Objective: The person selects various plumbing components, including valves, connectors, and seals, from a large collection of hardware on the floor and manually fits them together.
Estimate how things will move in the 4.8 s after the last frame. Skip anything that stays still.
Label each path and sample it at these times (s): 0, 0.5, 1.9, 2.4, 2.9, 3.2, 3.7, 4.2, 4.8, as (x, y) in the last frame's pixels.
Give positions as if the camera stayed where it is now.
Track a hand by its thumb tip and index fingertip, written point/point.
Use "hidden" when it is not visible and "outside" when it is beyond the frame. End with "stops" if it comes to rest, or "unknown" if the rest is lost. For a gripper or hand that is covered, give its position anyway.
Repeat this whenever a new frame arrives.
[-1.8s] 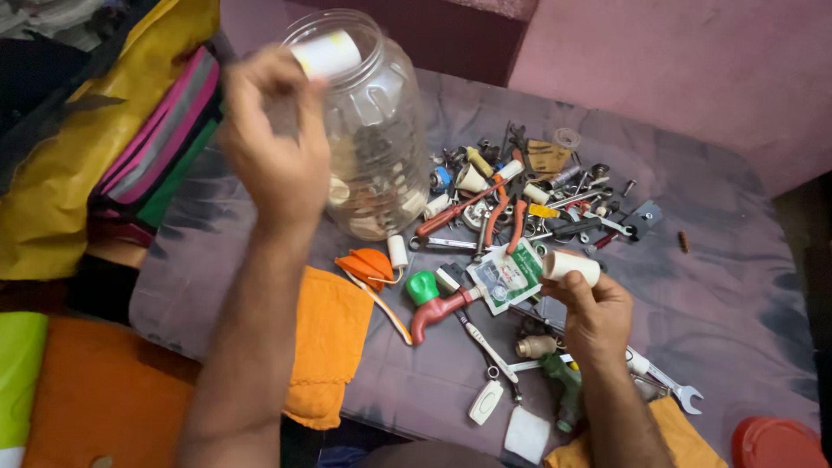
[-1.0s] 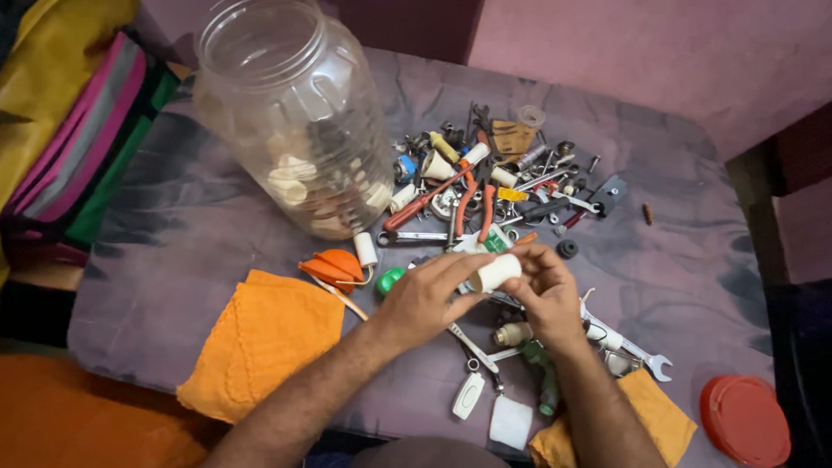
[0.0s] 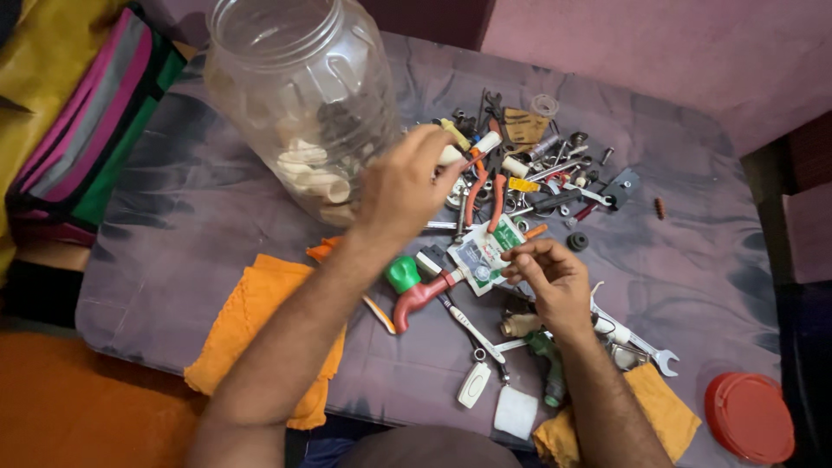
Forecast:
cream cone-shaped fitting: (450, 156) (458, 155) (512, 257) (510, 265) (511, 265) (508, 270) (507, 275) (507, 275) (547, 223)
left hand: (462, 166)/(449, 139) (445, 153)/(444, 147) (504, 261)/(516, 224) (506, 262)/(519, 228) (502, 263)/(527, 227) (504, 264)/(527, 230) (508, 268)/(518, 232) (508, 268)/(521, 232) (506, 240)/(509, 196)
right hand: (523, 258)/(519, 252) (523, 262)/(519, 256) (518, 256)/(522, 240) (518, 255)/(526, 249) (526, 264)/(532, 247) (521, 263)/(530, 252) (531, 259)/(536, 227) (525, 267)/(516, 242) (534, 239)/(544, 197)

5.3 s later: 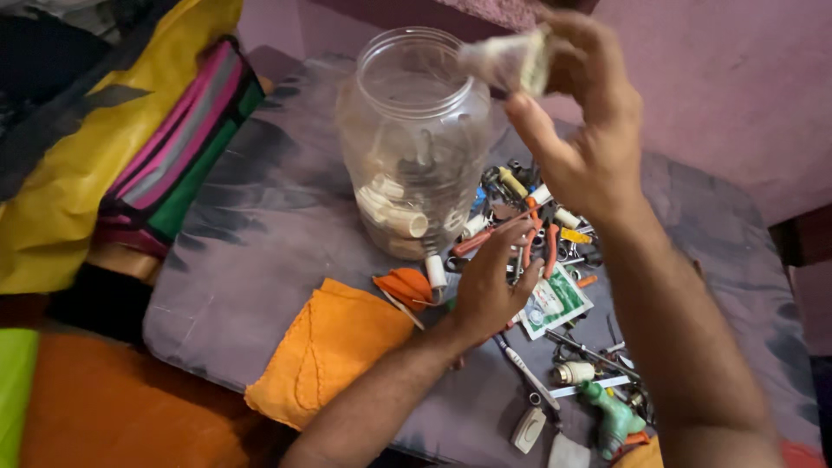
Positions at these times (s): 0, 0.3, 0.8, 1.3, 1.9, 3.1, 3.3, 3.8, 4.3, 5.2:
cream cone-shaped fitting: (510, 62) (393, 153) stops
pale yellow hose connector: (514, 182) (514, 182) (514, 182) (514, 182) (518, 180) (519, 85) (484, 99) (502, 202) (514, 268) (391, 193)
left hand: (540, 264)/(528, 223) (536, 260)/(532, 227) (537, 259)/(535, 252) (529, 254)/(524, 248) (519, 245)/(516, 239) (529, 251)/(527, 232) (537, 257)/(538, 245) (525, 258)/(534, 254) (502, 240)/(510, 230) (516, 252)/(517, 253)
right hand: (515, 96)/(557, 28) (538, 132)/(558, 89) outside (584, 283)/(581, 291) (527, 186)/(531, 178) (559, 101)/(579, 78) (540, 85)/(553, 57) (560, 217)/(554, 204) (511, 288)/(515, 242) (453, 150)/(460, 136)

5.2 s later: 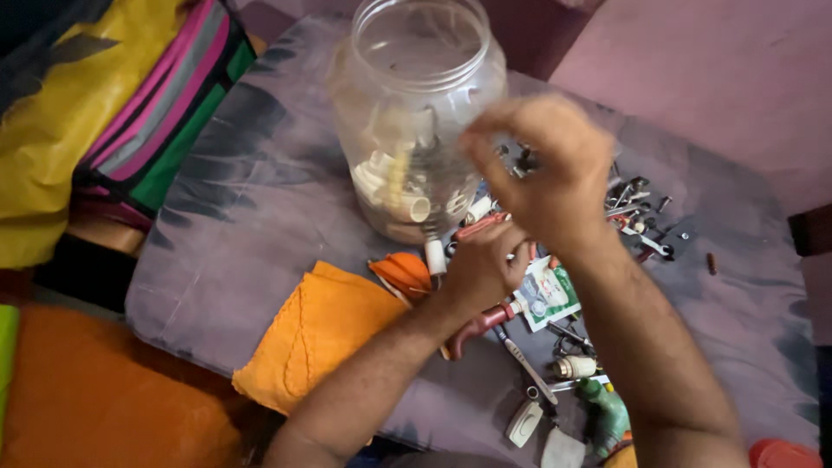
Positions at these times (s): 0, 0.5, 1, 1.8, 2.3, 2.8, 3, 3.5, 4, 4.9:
orange plastic piece: (402, 272) (382, 266) (567, 242) (570, 280) (568, 285) (563, 279) (571, 281) (568, 284) (569, 285) (565, 278)
left hand: (523, 242)/(524, 242) (532, 248)/(537, 239) (533, 261)/(536, 240) (564, 318)/(590, 247) (569, 318)/(591, 259) (571, 326)/(585, 246) (578, 332)/(591, 251) (576, 333)/(598, 244) (575, 338)/(595, 247) (574, 335)/(578, 240)
right hand: (464, 132)/(474, 117) (390, 270)/(400, 272) (576, 246)/(591, 210) (576, 291)/(587, 255) (577, 293)/(584, 273) (580, 287)/(585, 260) (590, 288)/(593, 259) (581, 293)/(585, 261) (583, 296)/(581, 264) (577, 317)/(583, 269)

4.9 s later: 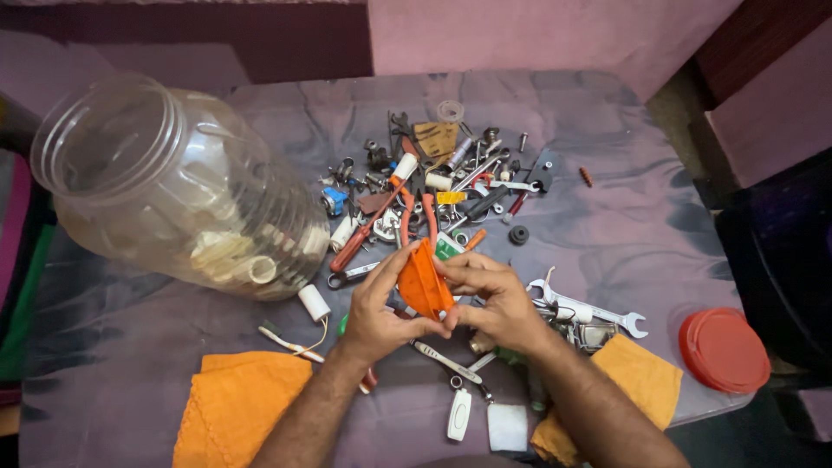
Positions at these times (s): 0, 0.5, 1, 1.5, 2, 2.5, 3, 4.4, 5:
orange plastic piece: (424, 281) (424, 283) (432, 261) (64, 121) (261, 233) stops
white cylindrical capacitor with wires: (313, 302) (313, 302) (313, 302) (313, 302) (313, 302) (314, 316) (445, 288) (464, 259) (10, 140)
left hand: (448, 335)/(413, 243) (373, 286)/(438, 260) (419, 280)/(404, 243) (29, 162)/outside (288, 316)/(273, 317) (305, 332)/(297, 331) (401, 298)/(417, 308) (429, 281)/(430, 245) outside
right hand: (444, 316)/(436, 265) (447, 296)/(442, 260) (454, 285)/(456, 251) (454, 289)/(471, 235) (453, 286)/(467, 239) (452, 286)/(458, 250) (450, 301)/(437, 277) (487, 258)/(464, 253) (452, 290)/(441, 276)

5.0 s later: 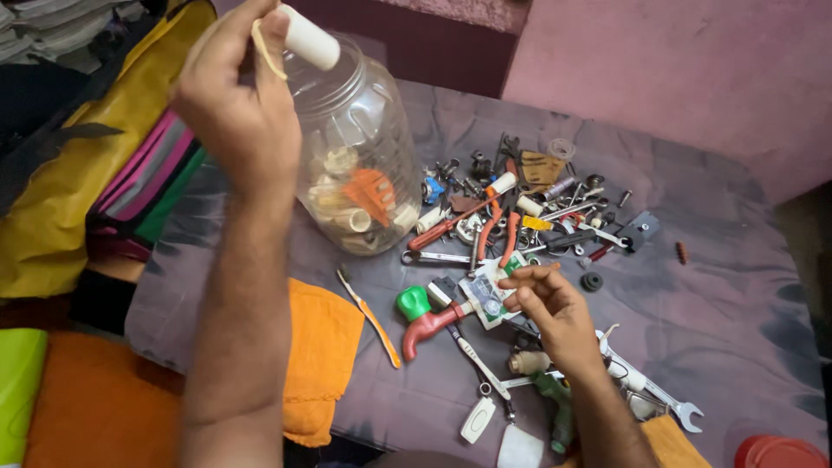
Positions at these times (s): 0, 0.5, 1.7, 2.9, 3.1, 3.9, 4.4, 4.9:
white cylindrical capacitor with wires: (308, 38) (359, 191) hidden hidden hidden hidden hidden hidden
small white plastic valve: (432, 218) (432, 218) (466, 221) (535, 264) hidden hidden hidden hidden
left hand: (271, 8)/outside (332, 120)/(307, 78) (466, 237)/(461, 216) (531, 266)/(537, 267) (536, 280)/(543, 279) (535, 278)/(541, 280) (531, 289)/(533, 294) (533, 284)/(530, 277)
right hand: (523, 290)/(516, 277) (520, 293)/(517, 276) (523, 285)/(525, 270) (552, 274)/(561, 248) (567, 270)/(570, 250) (555, 281)/(562, 273) (546, 283)/(554, 269) (542, 283)/(549, 280)

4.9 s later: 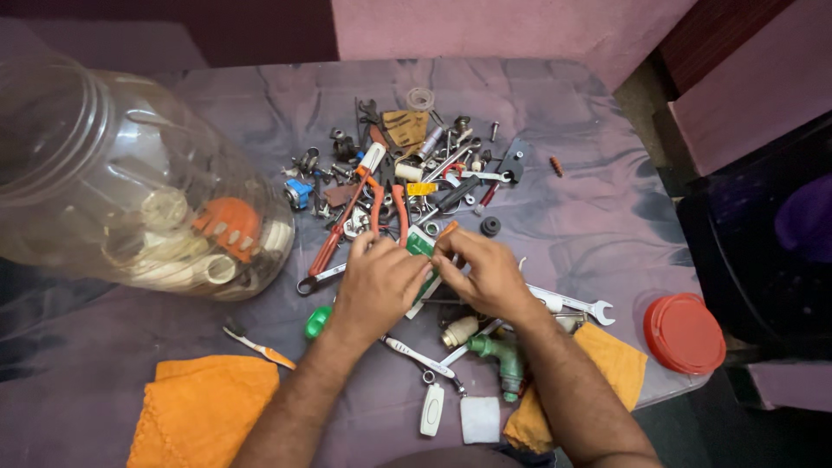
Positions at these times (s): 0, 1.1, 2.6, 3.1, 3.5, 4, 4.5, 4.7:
left hand: (430, 269)/(425, 262) (417, 271)/(416, 259) (419, 276)/(420, 275) (416, 267)/(415, 260) (413, 273)/(410, 271) (400, 263)/(406, 256) (409, 278)/(421, 267) (337, 252)/(345, 234)
right hand: (439, 262)/(444, 256) (443, 268)/(445, 250) (434, 267)/(433, 257) (428, 255)/(434, 261) (430, 274)/(435, 266) (428, 271)/(438, 250) (447, 247)/(452, 280) (469, 235)/(463, 261)

